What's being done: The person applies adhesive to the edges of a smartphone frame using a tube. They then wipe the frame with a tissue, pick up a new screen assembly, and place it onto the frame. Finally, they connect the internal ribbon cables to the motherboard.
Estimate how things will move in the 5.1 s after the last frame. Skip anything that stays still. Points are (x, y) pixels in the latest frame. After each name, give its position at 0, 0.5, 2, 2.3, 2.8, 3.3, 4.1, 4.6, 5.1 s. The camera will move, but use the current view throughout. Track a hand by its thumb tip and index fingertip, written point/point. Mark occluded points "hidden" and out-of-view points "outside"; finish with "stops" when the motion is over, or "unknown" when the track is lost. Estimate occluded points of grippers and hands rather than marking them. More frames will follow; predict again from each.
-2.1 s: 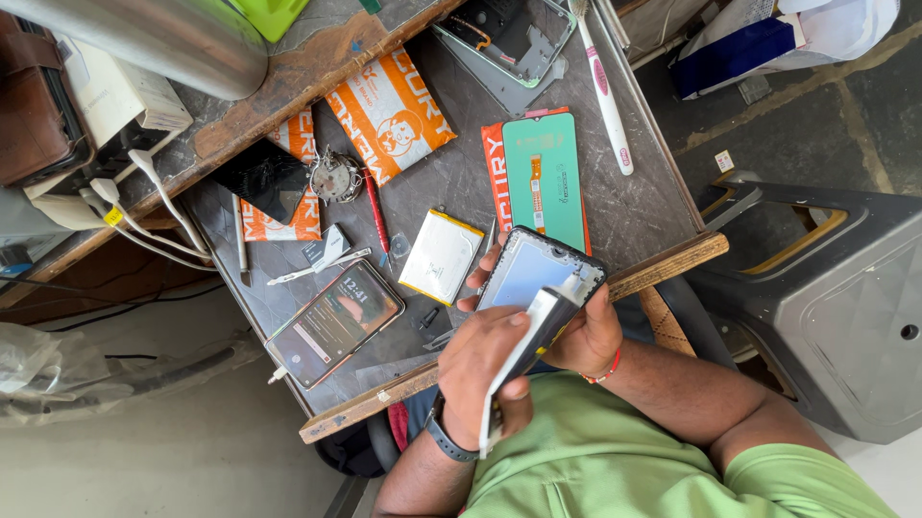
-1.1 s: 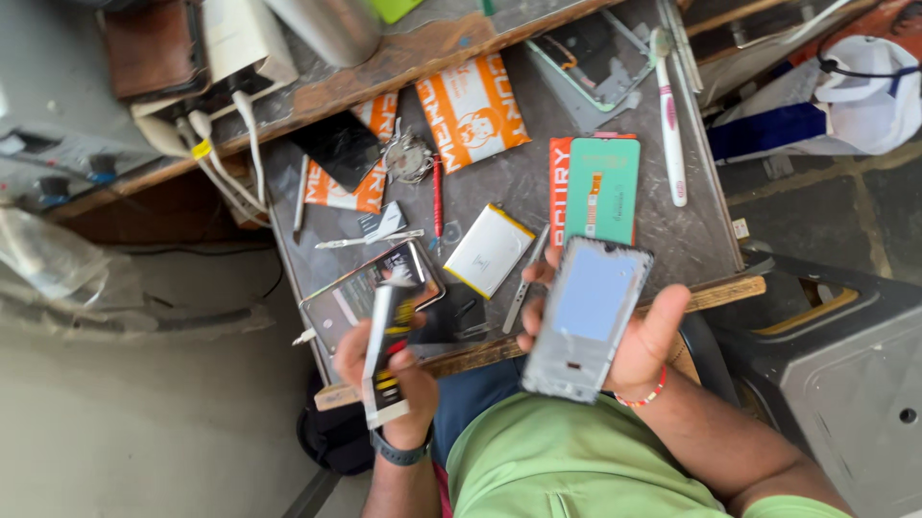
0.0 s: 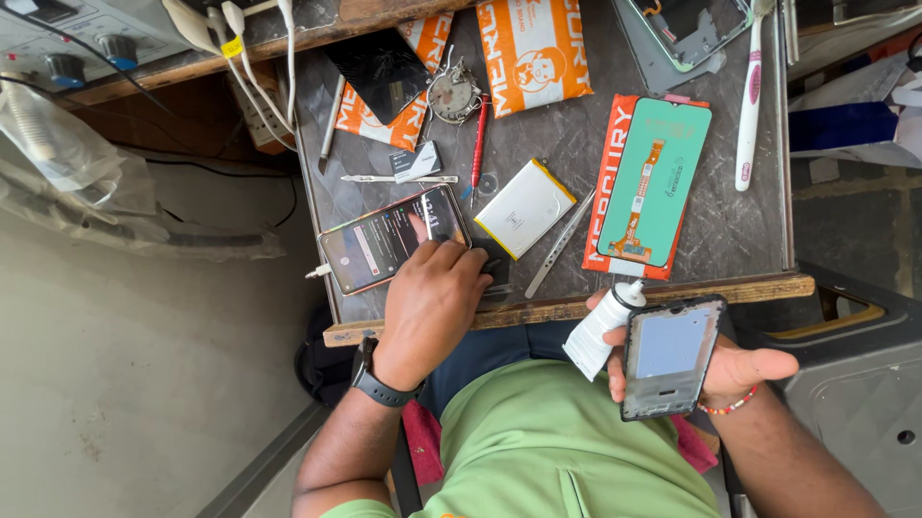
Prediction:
smartphone frame with blue patch: (670, 358) (614, 370) (613, 369) (612, 367) (628, 315) (632, 329) (623, 327) (714, 329) (830, 359)
white and black adhesive tube: (602, 329) (556, 338) (552, 340) (546, 350) (550, 267) (515, 240) (510, 249) stops
small black tube cap: hidden (555, 286) (561, 303) (563, 311) (619, 216) (568, 194) (557, 203) stops
left hand: (487, 278)/(485, 260) (549, 301)/(562, 271) (553, 308)/(575, 293) (559, 317)/(578, 278) (522, 270)/(528, 225) (498, 263)/(485, 228) (507, 296)/(511, 280) outside (884, 245)/(902, 255)
right hand: (807, 368)/(623, 297) (732, 383)/(549, 315) (732, 386)/(554, 318) (734, 376)/(555, 323) (744, 316)/(589, 247) (766, 312)/(626, 244) (744, 300)/(586, 266) (856, 331)/(696, 253) outside/(867, 294)

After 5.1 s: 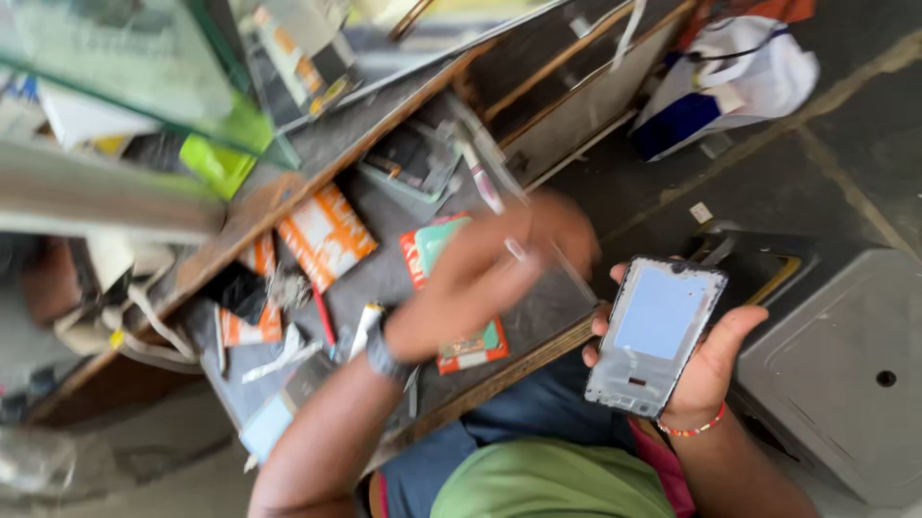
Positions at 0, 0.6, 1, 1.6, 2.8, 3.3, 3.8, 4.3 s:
smartphone frame with blue patch: (654, 337) (692, 329) (690, 315) (721, 299) (786, 311) (771, 314) (714, 337) (648, 363)
wooden drawer with metal handle: (555, 72) (618, 30) (692, 24) (718, 48) (653, 46) stops
left hand: (521, 271)/(561, 266) (633, 74)/(643, 18) (671, 131)/(675, 69) (679, 46)/(667, 33) outside outside outside (532, 235)/(548, 190)
right hand: (771, 318)/(654, 272) (805, 318)/(694, 259) (797, 300)/(698, 244) (823, 285)/(721, 234) (867, 283)/(743, 256) (856, 291)/(765, 251) (810, 307)/(697, 269) (741, 330)/(635, 298)

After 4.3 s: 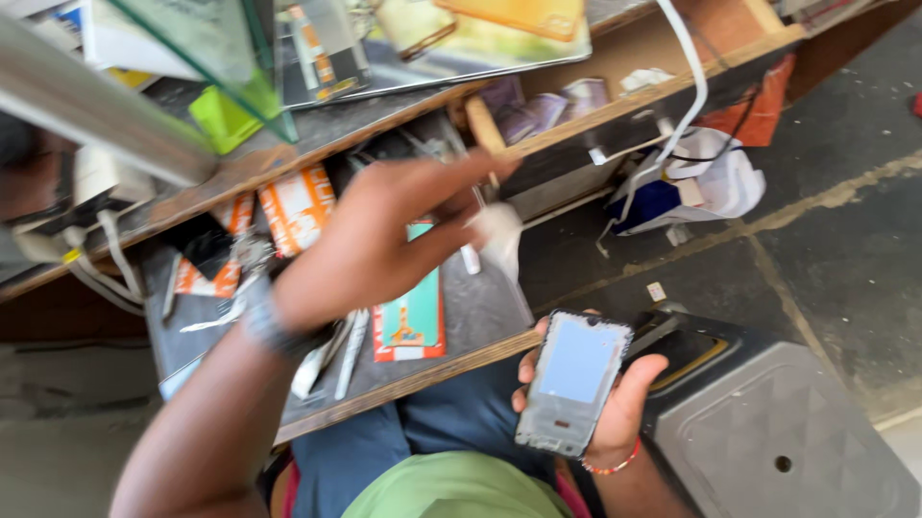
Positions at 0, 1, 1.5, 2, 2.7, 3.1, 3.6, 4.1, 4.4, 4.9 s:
smartphone frame with blue patch: (573, 383) (443, 344) (427, 345) (426, 358) (398, 359) (378, 372) stops
white tissue: (497, 237) (285, 370) (217, 408) (197, 405) (254, 357) (264, 356) (265, 362) (263, 362) (261, 363) (255, 363)
left hand: (460, 239)/(480, 194) (280, 364)/(328, 338) (253, 426)/(260, 417) (257, 385)/(248, 391) (331, 357)/(305, 348) (336, 363)/(310, 348) (336, 372)/(310, 356) (334, 372)/(310, 356) (330, 371)/(308, 356) (325, 363)/(304, 352)
right hand: (669, 364)/(573, 315) (514, 317)/(423, 297) (492, 320)/(410, 302) (494, 335)/(407, 304) (445, 358)/(403, 306) (421, 393)/(390, 326) (413, 400)/(378, 333) (421, 395)/(381, 333) stops

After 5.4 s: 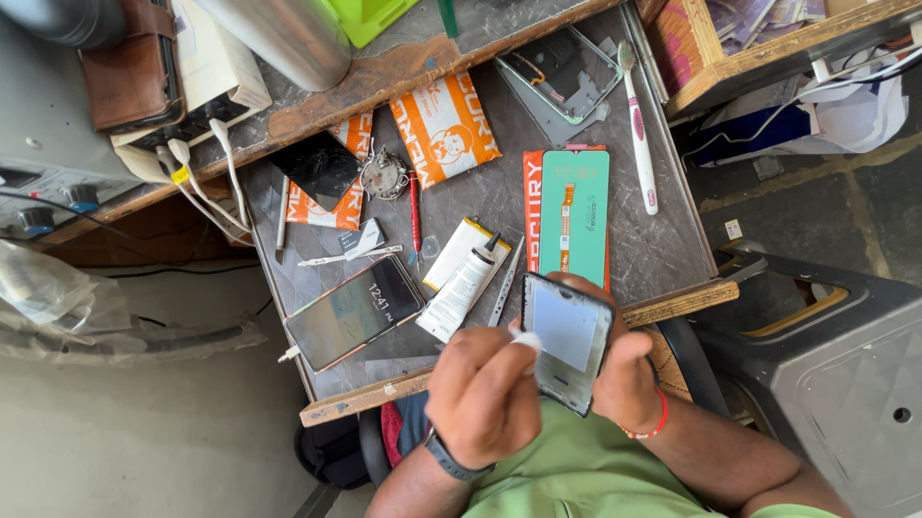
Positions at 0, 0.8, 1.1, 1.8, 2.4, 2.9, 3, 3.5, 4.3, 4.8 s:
smartphone frame with blue patch: (565, 342) (566, 402) (567, 360) (682, 262) (667, 264) (651, 269) (650, 269) (654, 268) (684, 256) (745, 252)
white tissue: (527, 344) (419, 338) (455, 335) (477, 323) (499, 336) stops
new screen assembly with green back: (573, 222) (573, 222) (573, 222) (573, 222) (573, 222) (571, 214) (566, 211) (563, 209) (563, 216) (539, 203)
left hand: (518, 353)/(526, 345) (426, 334)/(421, 331) (464, 330)/(457, 322) (487, 339)/(474, 333) (571, 260)/(562, 225) (582, 253)/(552, 180) (580, 251)/(550, 177) (574, 249)/(541, 161) (546, 232)/(525, 167) (523, 217)/(520, 162)
right hand: (650, 341)/(558, 287) (678, 366)/(554, 348) (683, 324)/(533, 305) (750, 231)/(681, 201) (743, 228)/(653, 193) (719, 222)/(631, 200) (718, 222)/(628, 202) (725, 223)/(635, 198) (785, 241)/(690, 178) (868, 284)/(764, 188)

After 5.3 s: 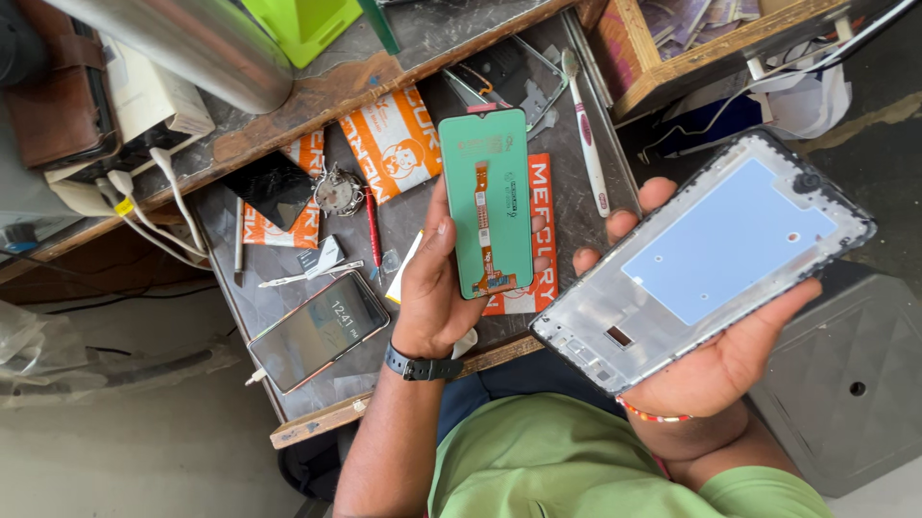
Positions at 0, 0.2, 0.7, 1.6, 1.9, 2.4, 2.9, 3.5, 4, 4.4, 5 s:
smartphone frame with blue patch: (702, 262) (706, 262) (685, 273) (662, 297) (649, 299) (648, 233) (577, 284) (600, 267) (586, 225) (587, 225) (574, 247)
new screen assembly with green back: (487, 203) (487, 204) (480, 205) (480, 202) (478, 207) (501, 206) (483, 209) (412, 183) (420, 255) (499, 306) (512, 290)
left hand: (445, 219)/(464, 157) (438, 219)/(464, 157) (449, 227)/(482, 163) (455, 220)/(476, 156) (456, 224)/(477, 158) (509, 254)/(469, 183) (508, 257)/(441, 183) (463, 237)/(403, 184) (480, 307)/(410, 251) (525, 352)/(480, 293) (527, 344)/(491, 273)
right hand: (820, 280)/(712, 192) (821, 281)/(711, 205) (809, 279)/(697, 190) (775, 286)/(672, 207) (764, 280)/(652, 208) (773, 215)/(635, 140) (679, 233)/(538, 218) (689, 231)/(565, 201) (659, 218)/(574, 173) (656, 225)/(580, 170) (617, 278)/(555, 202)

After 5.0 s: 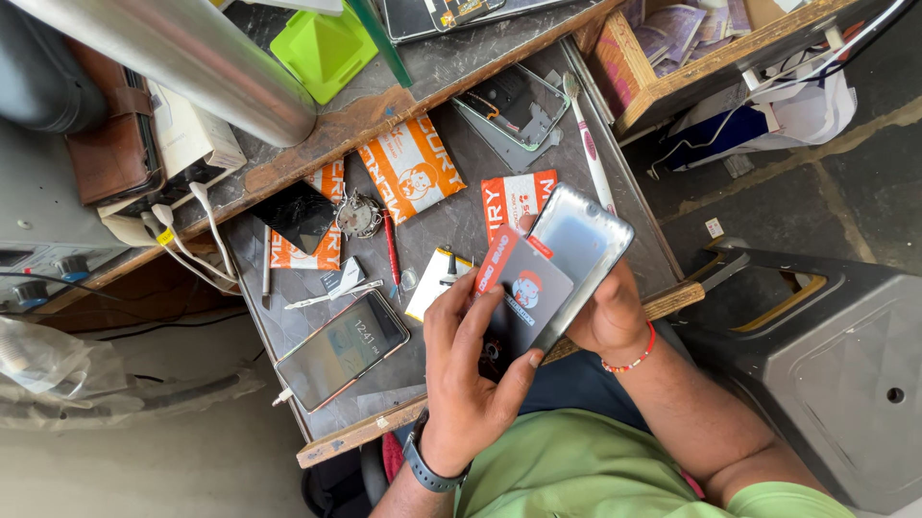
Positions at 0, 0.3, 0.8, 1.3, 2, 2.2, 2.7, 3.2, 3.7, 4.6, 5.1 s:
smartphone frame with blue patch: (573, 259) (573, 283) (556, 309) (546, 314) stops
new screen assembly with green back: (516, 302) (517, 307) (534, 312) stops
left hand: (532, 354)/(494, 287) (532, 361)/(500, 292) (538, 377)/(519, 305) (536, 380)/(526, 312) (538, 377)/(529, 312) (538, 377)/(529, 312) (537, 379)/(526, 315) (539, 377)/(528, 313) (541, 376)/(530, 312) (548, 382)/(536, 314) (550, 384)/(540, 315)
right hand: (614, 287)/(554, 216) (592, 324)/(538, 241) (589, 345)/(528, 252) (587, 354)/(526, 257) (583, 355)/(524, 259) stops

